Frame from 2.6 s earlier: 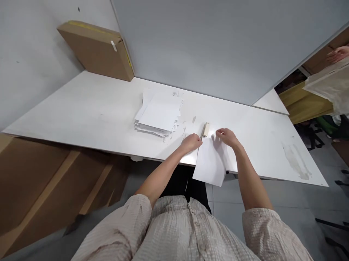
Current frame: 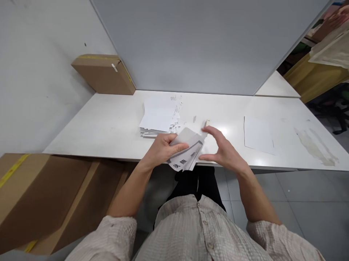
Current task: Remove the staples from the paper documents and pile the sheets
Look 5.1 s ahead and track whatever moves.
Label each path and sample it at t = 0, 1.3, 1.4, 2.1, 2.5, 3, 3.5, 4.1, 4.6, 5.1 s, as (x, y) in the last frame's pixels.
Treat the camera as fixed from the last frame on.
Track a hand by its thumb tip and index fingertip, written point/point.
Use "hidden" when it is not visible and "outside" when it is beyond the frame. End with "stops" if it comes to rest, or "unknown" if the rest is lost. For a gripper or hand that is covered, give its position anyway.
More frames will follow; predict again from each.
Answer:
white sheets with printed backs: (185, 149) (202, 142) (198, 146) (211, 144) (210, 155) (210, 136) (213, 136) (211, 137) (204, 163) (206, 155)
left hand: (186, 146)/(182, 147) (194, 146)/(206, 144) (207, 157)/(209, 142) (222, 161)/(218, 140) (198, 145)/(206, 143) (196, 134)/(198, 133) (196, 131)/(196, 141) (215, 149)/(216, 142) (194, 141)/(193, 147) (197, 140)/(194, 147)
right hand: (202, 155)/(205, 134) (195, 155)/(193, 146) (204, 158)/(200, 148) (216, 159)/(214, 149) (232, 142)/(234, 130) (223, 135)/(223, 133) (230, 133)/(229, 134) (220, 146)/(216, 147) (219, 143)/(219, 146) (219, 142)/(224, 146)

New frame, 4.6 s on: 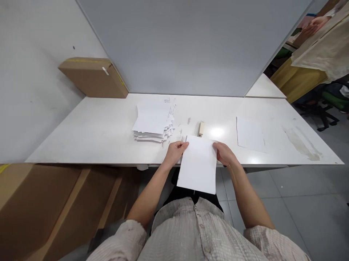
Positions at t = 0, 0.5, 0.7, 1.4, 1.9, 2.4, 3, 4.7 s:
white sheets with printed backs: (198, 164) (200, 154) (205, 155) (207, 153) (204, 155) (204, 154) (207, 158) hidden
left hand: (188, 143)/(187, 149) (191, 142)/(189, 149) (195, 143)/(193, 141) (198, 141)/(200, 142) (198, 142)/(200, 142) (198, 142)/(201, 141) (202, 146)/(204, 146) (162, 137)/(161, 132)
right hand: (213, 144)/(213, 146) (213, 142)/(217, 146) (218, 142)/(222, 146) (222, 134)/(224, 135) (193, 119)/(193, 117) (192, 121)/(193, 121) (229, 131)/(229, 133) unknown

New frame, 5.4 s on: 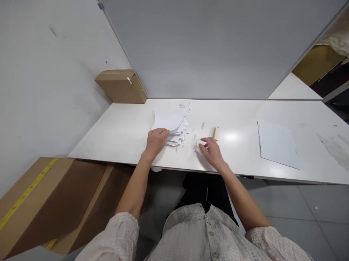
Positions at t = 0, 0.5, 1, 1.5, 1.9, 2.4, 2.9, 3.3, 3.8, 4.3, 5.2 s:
sheets with printed text: (168, 120) (196, 147) (206, 168) (205, 166) (205, 165) (208, 169) (207, 170) (215, 175) (218, 169) (217, 171) (225, 164)
left hand: (168, 135)/(170, 134) (182, 154)/(183, 155) (179, 153)/(179, 151) (168, 135)/(171, 135) (159, 128)/(159, 130) (182, 168)/(179, 161) (207, 196)/(215, 194) (201, 178)/(197, 163) (203, 161)/(197, 171) (203, 159)/(194, 169) (216, 150)/(218, 149)
right hand: (201, 144)/(200, 141) (212, 148)/(209, 147) (216, 160)/(214, 157) (215, 161)/(212, 157) (216, 159)/(213, 157) (220, 163)/(217, 163) (224, 165)/(217, 166) (225, 172)/(221, 167) (234, 167)/(232, 169) (233, 167)/(234, 170) (243, 151)/(242, 156)

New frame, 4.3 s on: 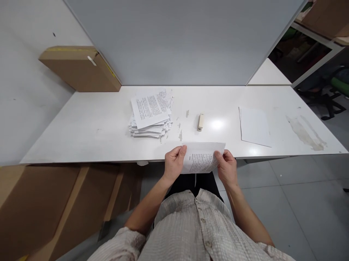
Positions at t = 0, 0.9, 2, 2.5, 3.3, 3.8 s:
sheets with printed text: (202, 157) (209, 148) (206, 148) (206, 148) (207, 152) (226, 150)
left hand: (186, 147)/(178, 159) (201, 138)/(202, 136) (199, 134)/(202, 135) (199, 135)/(202, 135) (199, 136)/(202, 135) (214, 140)/(215, 138)
right hand: (217, 152)/(217, 154) (226, 136)/(225, 141) (198, 107)/(198, 106) (192, 112)/(192, 113) (218, 106)/(212, 106) (238, 161)/(234, 157)

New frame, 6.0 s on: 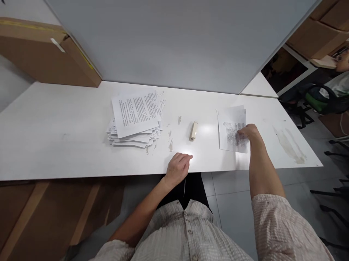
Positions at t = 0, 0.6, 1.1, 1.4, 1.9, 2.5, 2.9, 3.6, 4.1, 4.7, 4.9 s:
sheets with printed text: (233, 130) (230, 123) (227, 116) stops
certificate copy and text sheets: (136, 112) (136, 112) (136, 115) (160, 133) (175, 156) (169, 153) (176, 169) (186, 187) (188, 183) (192, 182) (194, 181)
left hand: (188, 161)/(194, 157) (157, 145)/(158, 136) (126, 133)/(132, 129) (147, 158)/(154, 152) (152, 125)/(149, 118) (139, 150)/(135, 137) (166, 187)/(166, 175) (172, 180)/(173, 179) (175, 179)/(177, 180) (180, 179)/(182, 179) (183, 178)/(184, 177)

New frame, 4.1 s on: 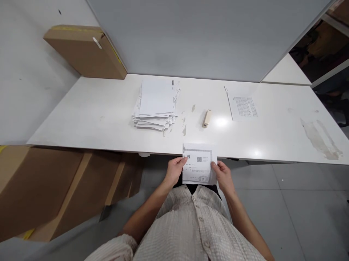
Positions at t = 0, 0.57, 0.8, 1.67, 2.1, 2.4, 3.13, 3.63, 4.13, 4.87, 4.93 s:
certificate copy and text sheets: (199, 164) (202, 163) (205, 161) (214, 149) (214, 147) (211, 147) (207, 148) (209, 148) (210, 150) (248, 102) (246, 105)
left hand: (187, 158)/(189, 160) (191, 157)/(193, 159) (194, 156)/(196, 158) (205, 136)/(208, 135) (205, 134)/(209, 134) (205, 134)/(209, 134) (204, 134)/(208, 136) (204, 134)/(209, 134) (206, 141)/(211, 140) (193, 136)/(198, 131) (192, 136)/(196, 131)
right hand: (213, 163)/(211, 164) (216, 161)/(215, 163) (219, 160)/(219, 163) (228, 146)/(228, 151) (228, 144)/(230, 150) (238, 135)/(242, 136) (200, 110)/(199, 110) (198, 111)/(200, 107) (238, 138)/(239, 136) (259, 99)/(261, 100) (255, 100)/(258, 100)

